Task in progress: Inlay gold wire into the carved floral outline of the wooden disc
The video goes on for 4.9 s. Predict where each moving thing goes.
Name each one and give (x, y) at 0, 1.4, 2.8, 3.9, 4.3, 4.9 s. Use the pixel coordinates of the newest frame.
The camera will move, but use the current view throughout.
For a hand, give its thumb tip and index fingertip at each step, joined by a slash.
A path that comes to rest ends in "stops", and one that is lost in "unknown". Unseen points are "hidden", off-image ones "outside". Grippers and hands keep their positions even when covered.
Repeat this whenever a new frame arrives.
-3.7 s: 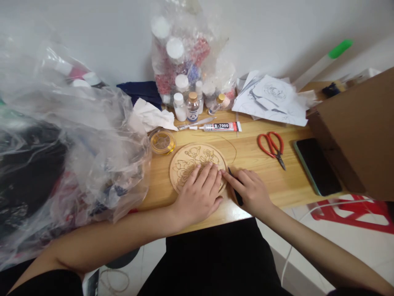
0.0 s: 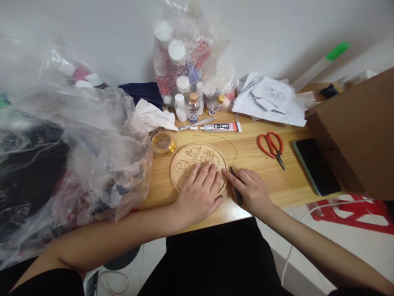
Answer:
round wooden disc with floral design: (199, 171) (205, 180) (222, 196) (198, 169) (193, 182) (207, 173)
black tweezers: (236, 186) (229, 168) (255, 167) (235, 128) (233, 127) (232, 130)
left hand: (223, 195)/(220, 173) (238, 208)/(240, 192) (225, 236)/(210, 231) (232, 227)/(228, 202) (192, 231)/(186, 211) (221, 212)/(201, 188)
right hand: (232, 182)/(220, 166) (241, 176)/(233, 165) (265, 176)/(262, 175) (237, 147)/(229, 144) (234, 142)/(228, 140) (237, 139)/(229, 139)

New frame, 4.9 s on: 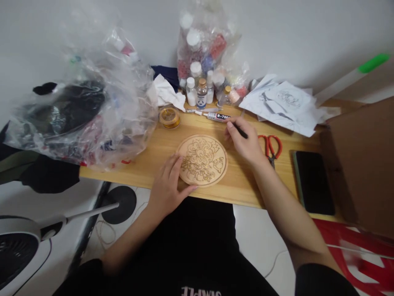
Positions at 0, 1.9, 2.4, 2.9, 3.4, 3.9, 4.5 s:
round wooden disc with floral design: (201, 160) (208, 154) (208, 154) (208, 154) (211, 156) (211, 161) (213, 161)
black tweezers: (238, 128) (249, 158) (249, 158) (249, 158) (247, 148) (242, 134) (244, 134)

